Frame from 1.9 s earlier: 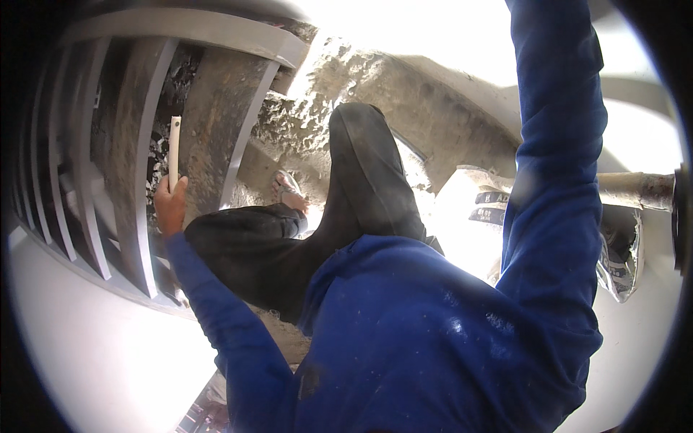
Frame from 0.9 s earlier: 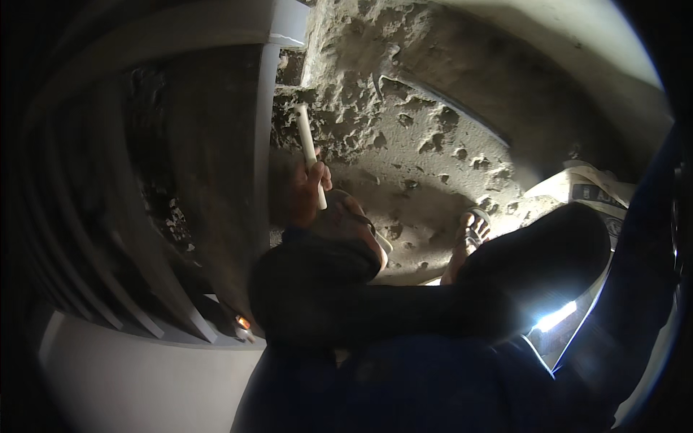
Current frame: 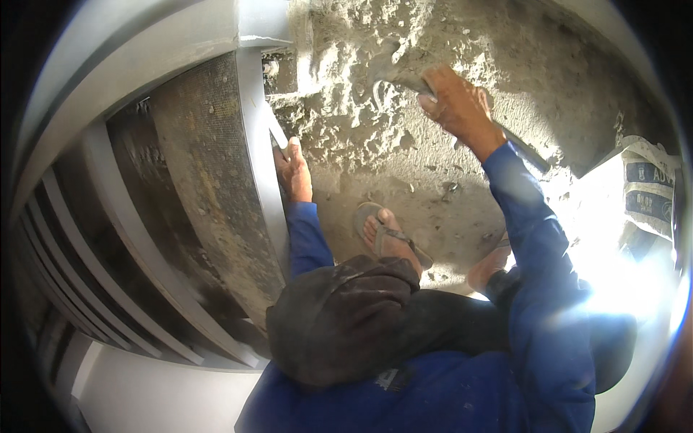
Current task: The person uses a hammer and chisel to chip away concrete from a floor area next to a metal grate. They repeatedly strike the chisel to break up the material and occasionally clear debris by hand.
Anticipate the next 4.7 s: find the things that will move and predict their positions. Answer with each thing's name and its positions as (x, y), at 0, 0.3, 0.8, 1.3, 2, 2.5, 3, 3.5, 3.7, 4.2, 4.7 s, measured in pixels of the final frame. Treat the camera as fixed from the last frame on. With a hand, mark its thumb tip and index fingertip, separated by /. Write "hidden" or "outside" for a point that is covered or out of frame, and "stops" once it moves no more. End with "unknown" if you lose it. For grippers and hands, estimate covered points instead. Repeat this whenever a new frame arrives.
claw hammer with metal handle: (463, 111) (405, 144) (393, 117) (387, 115) (383, 101) (393, 114) (405, 109) (389, 106) stops
left hand: (294, 141)/(277, 141) (298, 145)/(282, 142) (273, 152)/(282, 140) (272, 156)/(281, 144) (279, 154)/(288, 143) (295, 154)/(293, 148) (277, 151)/(283, 148) (285, 157)/(286, 144) (284, 160)/(289, 150) (280, 153)/(282, 144) (299, 149)/(290, 142)
right hand: (420, 99)/(423, 83) (357, 153)/(360, 142) (350, 139)/(360, 135) (347, 144)/(357, 129) (340, 124)/(351, 113) (345, 129)/(359, 118) (353, 131)/(358, 114) (347, 119)/(353, 121) (345, 127)/(349, 127) (350, 113)/(351, 111) (345, 115)/(354, 112)

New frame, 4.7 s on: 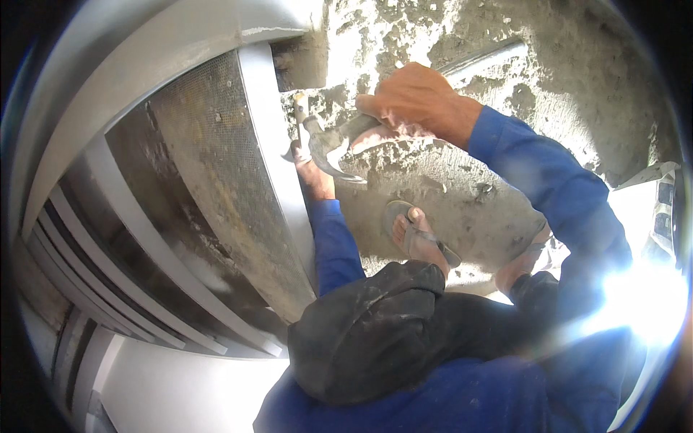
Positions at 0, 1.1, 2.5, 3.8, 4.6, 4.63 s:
pale wooden stick: (302, 134) (297, 119) (319, 147) (371, 113) (365, 106) (364, 105)
claw hammer with metal handle: (414, 95) (388, 80) (459, 96) (451, 155) (431, 143) (429, 143)
left hand: (321, 143)/(310, 135) (317, 141)/(305, 131) (331, 150)/(327, 159) (377, 132)/(370, 128) (373, 127)/(372, 121) (372, 128)/(372, 121)
right hand: (373, 111)/(383, 107) (349, 106)/(364, 104) (405, 140)/(426, 118) (429, 112)/(438, 123) (403, 128)/(416, 130) (402, 130)/(415, 129)

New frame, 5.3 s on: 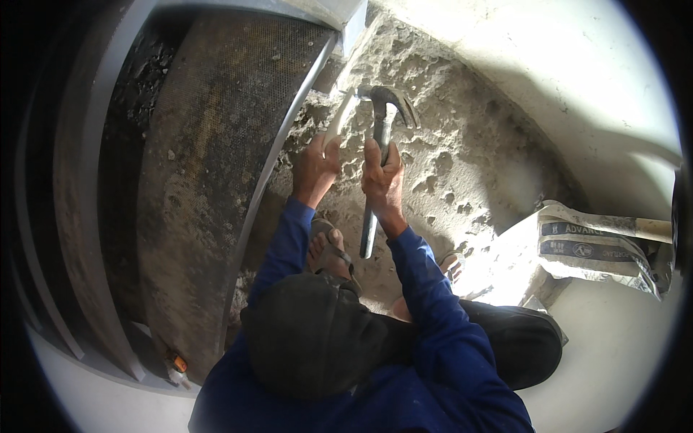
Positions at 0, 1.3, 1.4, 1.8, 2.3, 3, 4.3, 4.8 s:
pale wooden stick: (338, 123) (341, 120) (342, 120) (339, 120) (337, 122) (337, 124) (350, 119) (362, 171)
claw hammer with metal handle: (378, 168) (375, 170) (377, 169) (380, 166) (380, 173) (381, 168) (381, 183) (445, 175)
left hand: (337, 138)/(331, 136) (337, 136)/(329, 137) (337, 137)/(328, 136) (339, 135)/(331, 137) (338, 138)/(331, 139) (338, 140)/(331, 143) (348, 140)/(340, 140) (359, 189)/(353, 178)
right hand: (367, 143)/(368, 153) (369, 142)/(366, 155) (372, 144)/(367, 155) (372, 140)/(371, 150) (375, 143)/(372, 156) (373, 138)/(373, 151) (373, 148)/(376, 161) (441, 146)/(443, 153)

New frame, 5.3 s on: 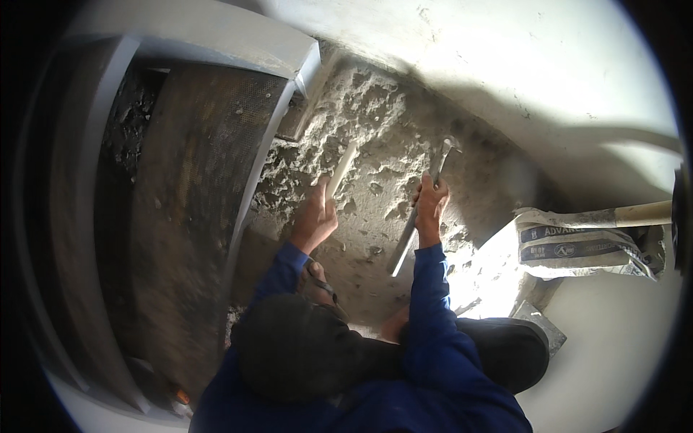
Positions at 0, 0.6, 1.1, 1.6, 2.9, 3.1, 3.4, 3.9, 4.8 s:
pale wooden stick: (339, 173) (343, 236) (338, 240) (344, 234) (375, 211) (415, 182) (454, 195) (445, 213) hidden
claw hammer with metal handle: (424, 206) (335, 173) (335, 167) (336, 179) (441, 197) (457, 204) (452, 224) (455, 237) hidden
left hand: (332, 201)/(328, 181) (333, 256)/(333, 241) (334, 253)/(330, 242) (330, 252)/(334, 241) (335, 248)/(329, 228) (361, 229)/(360, 211) (407, 248)/(404, 223) (287, 383)/(281, 379) outside
right hand: (424, 173)/(422, 179) (344, 125)/(328, 142) (356, 124)/(337, 138) (338, 127)/(322, 149) (438, 163)/(432, 174) (454, 179)/(457, 182) (447, 221)/(465, 222) (474, 378)/(474, 358) unknown

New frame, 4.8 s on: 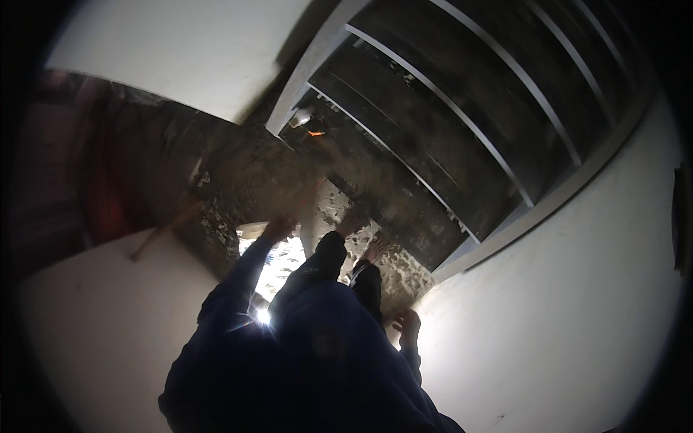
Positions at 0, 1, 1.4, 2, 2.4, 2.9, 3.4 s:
dark-framed eyeglasses: hidden hidden (108, 237) hidden (66, 148) (84, 161) (98, 179)

